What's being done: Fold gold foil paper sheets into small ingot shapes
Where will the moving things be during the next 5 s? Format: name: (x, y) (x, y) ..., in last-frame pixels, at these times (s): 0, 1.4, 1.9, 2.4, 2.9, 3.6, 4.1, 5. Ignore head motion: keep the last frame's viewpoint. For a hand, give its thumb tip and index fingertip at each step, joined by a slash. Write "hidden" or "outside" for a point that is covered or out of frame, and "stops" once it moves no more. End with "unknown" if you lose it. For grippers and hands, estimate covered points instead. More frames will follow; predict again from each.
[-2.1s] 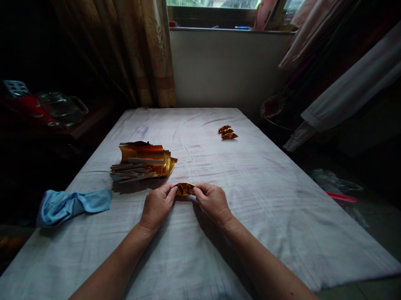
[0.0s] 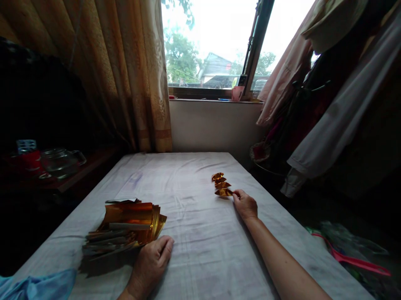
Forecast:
gold foil paper ingot: (224, 193) (221, 181) (222, 189) (220, 188) (222, 191) (221, 190) (221, 185) (224, 188)
left hand: (172, 240)/(171, 254) (173, 240)/(172, 252) (172, 241)/(172, 252) (173, 240)/(173, 250) (174, 241)/(174, 250) (174, 241)/(174, 249) (174, 242)/(173, 251) (173, 255)/(175, 259)
right hand: (234, 195)/(232, 194) (225, 188)/(224, 176) (225, 189)/(220, 183) (223, 186)/(220, 183) (227, 192)/(226, 183) (227, 188)/(226, 188) (227, 184)/(225, 180) unknown

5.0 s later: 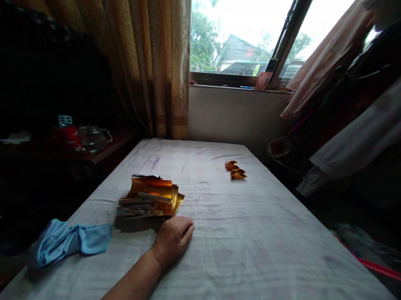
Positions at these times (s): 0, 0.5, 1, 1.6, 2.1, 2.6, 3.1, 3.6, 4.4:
gold foil paper sheet: hidden hidden hidden (162, 195) (202, 211) (205, 225) (211, 224) (218, 223) (214, 240)
left hand: (191, 226)/(192, 230) (191, 226)/(192, 231) (193, 228)/(192, 232) (190, 223)/(191, 230) (184, 213)/(184, 223) (194, 230)/(195, 219) (194, 232)/(198, 218) (193, 222)/(197, 218) (217, 297)/(219, 251)

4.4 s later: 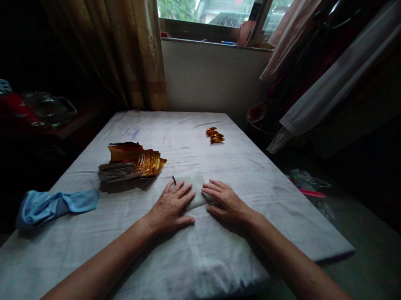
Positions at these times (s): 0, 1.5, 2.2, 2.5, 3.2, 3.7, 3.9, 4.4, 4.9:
left hand: (193, 223)/(195, 195) (179, 192)/(178, 176) (199, 219)/(198, 194) (199, 219)/(197, 194) (197, 216)/(197, 193) (195, 215)/(195, 191) stops
right hand: (209, 207)/(201, 192) (202, 186)/(202, 193) (200, 184)/(200, 181) (201, 187)/(198, 179) (199, 191)/(196, 184) stops

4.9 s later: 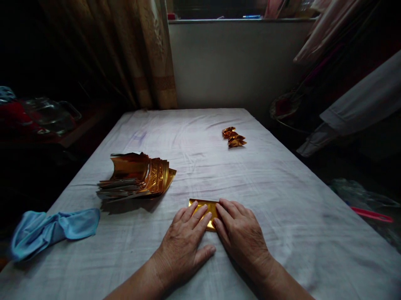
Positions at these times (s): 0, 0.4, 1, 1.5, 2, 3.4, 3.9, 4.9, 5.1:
left hand: (210, 248)/(212, 216) (211, 247)/(212, 215) (207, 226)/(213, 212) (210, 225)/(212, 210) (203, 252)/(211, 226) (191, 250)/(198, 226) (198, 224)/(199, 212) (191, 221)/(198, 204) (198, 222)/(205, 206)
right hand: (217, 217)/(215, 206) (218, 217)/(214, 206) (235, 204)/(228, 203) (223, 234)/(216, 221) (220, 238)/(216, 220) (210, 243)/(206, 215) (207, 228)/(201, 206) (221, 248)/(211, 220) (227, 247)/(218, 218)

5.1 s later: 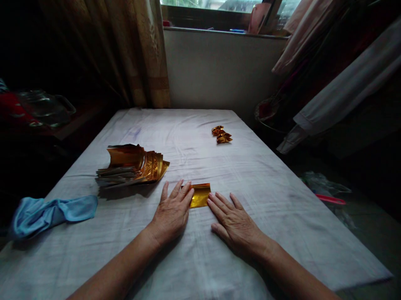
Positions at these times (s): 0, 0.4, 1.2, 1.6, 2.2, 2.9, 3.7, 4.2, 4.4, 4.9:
left hand: (189, 204)/(195, 192) (193, 216)/(196, 200) (188, 201)/(185, 206) (186, 196)/(181, 202) (185, 196)/(179, 203) (184, 197)/(180, 201) (191, 212)/(193, 198) stops
right hand: (213, 224)/(206, 202) (211, 220)/(205, 202) (210, 197)/(208, 200) (211, 193)/(212, 198) (210, 193)/(213, 198) (210, 193)/(211, 192) (195, 192)/(207, 190) (213, 190)/(213, 191) (216, 189)/(212, 184) (196, 195)/(204, 178)

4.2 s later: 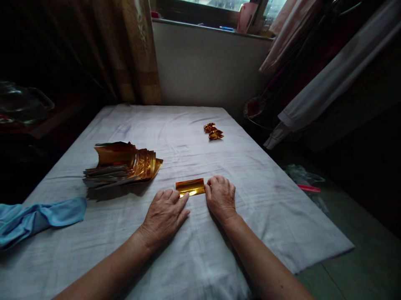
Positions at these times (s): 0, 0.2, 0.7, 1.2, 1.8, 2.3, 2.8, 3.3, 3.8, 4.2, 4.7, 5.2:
left hand: (187, 210)/(188, 196) (188, 210)/(188, 196) (187, 210)/(187, 197) (181, 212)/(180, 199) (190, 216)/(187, 197) (189, 215)/(186, 197) (184, 211)/(185, 197) (177, 206)/(180, 202) (172, 191)/(171, 181) (174, 192)/(173, 186) (171, 195)/(173, 189) (180, 209)/(184, 194)
right hand: (207, 185)/(207, 186) (210, 184)/(206, 179) (191, 191)/(198, 174) (203, 188)/(208, 173) (205, 188)/(208, 173) (195, 208)/(189, 193) (207, 186)/(204, 177) (205, 190)/(203, 189) (204, 187)/(205, 188) (202, 186)/(205, 189) stops

